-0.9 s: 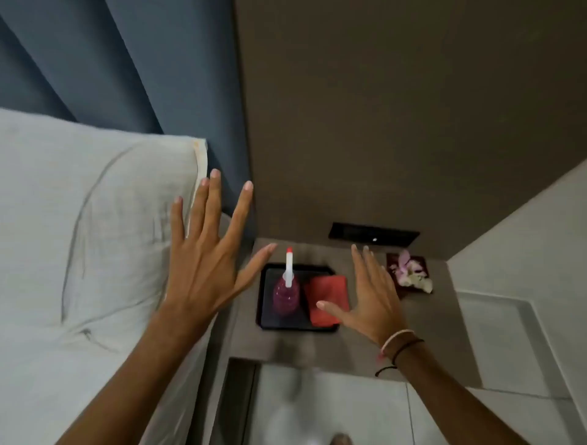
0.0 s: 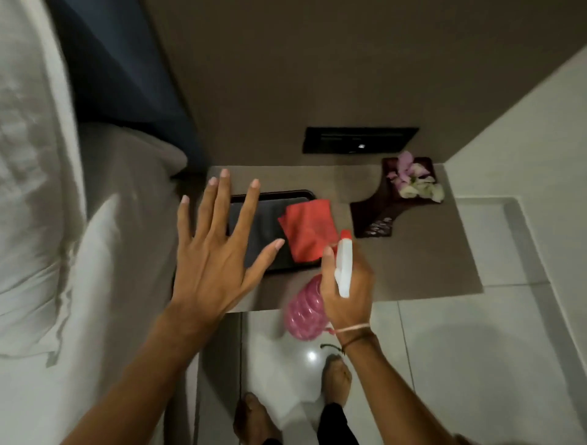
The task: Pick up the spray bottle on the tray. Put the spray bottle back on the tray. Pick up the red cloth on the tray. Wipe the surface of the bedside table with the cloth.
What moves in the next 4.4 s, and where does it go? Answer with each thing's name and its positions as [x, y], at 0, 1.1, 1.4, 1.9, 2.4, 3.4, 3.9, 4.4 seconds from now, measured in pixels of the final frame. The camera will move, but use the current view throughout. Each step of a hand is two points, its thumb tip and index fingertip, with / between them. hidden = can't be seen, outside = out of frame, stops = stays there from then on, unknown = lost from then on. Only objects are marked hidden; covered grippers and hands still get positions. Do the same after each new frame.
pink spray bottle with white trigger head: [317, 301] [283, 238] [245, 230] [257, 219] stops
red cloth: [309, 229] [309, 229] [309, 229] [309, 229] [324, 212] [463, 274] [469, 279] [470, 219]
left hand: [276, 240]/[250, 185] [232, 248]/[198, 200] [196, 258]/[161, 218] [307, 263]/[293, 231] [302, 218]/[295, 211] [405, 249]/[401, 246] [443, 209]/[436, 165] [439, 168]/[428, 143]
right hand: [328, 248]/[328, 262] [264, 196]/[283, 192] [217, 197]/[246, 187] [336, 241]/[342, 220] [319, 221]/[322, 222] [404, 273]/[396, 264] [424, 283]/[414, 272] [422, 247]/[428, 238]

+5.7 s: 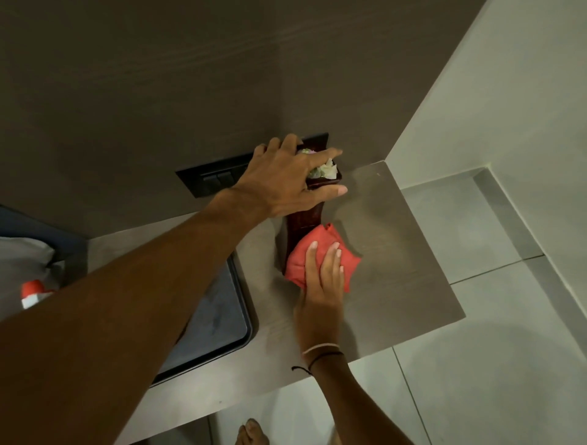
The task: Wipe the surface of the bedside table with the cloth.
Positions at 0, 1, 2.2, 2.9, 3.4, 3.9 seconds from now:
red cloth: [321, 259] [300, 308] [297, 309] [314, 333] [307, 366] [195, 299]
left hand: [341, 189]/[338, 147] [341, 191]/[335, 146] [342, 198]/[338, 152] [350, 218]/[341, 162] [296, 267]/[263, 217] [184, 315]/[186, 295]
right hand: [302, 281]/[318, 248] [293, 319]/[298, 290] [267, 343]/[275, 296] [311, 349]/[295, 337] [322, 354]/[317, 323] [210, 298]/[226, 246]

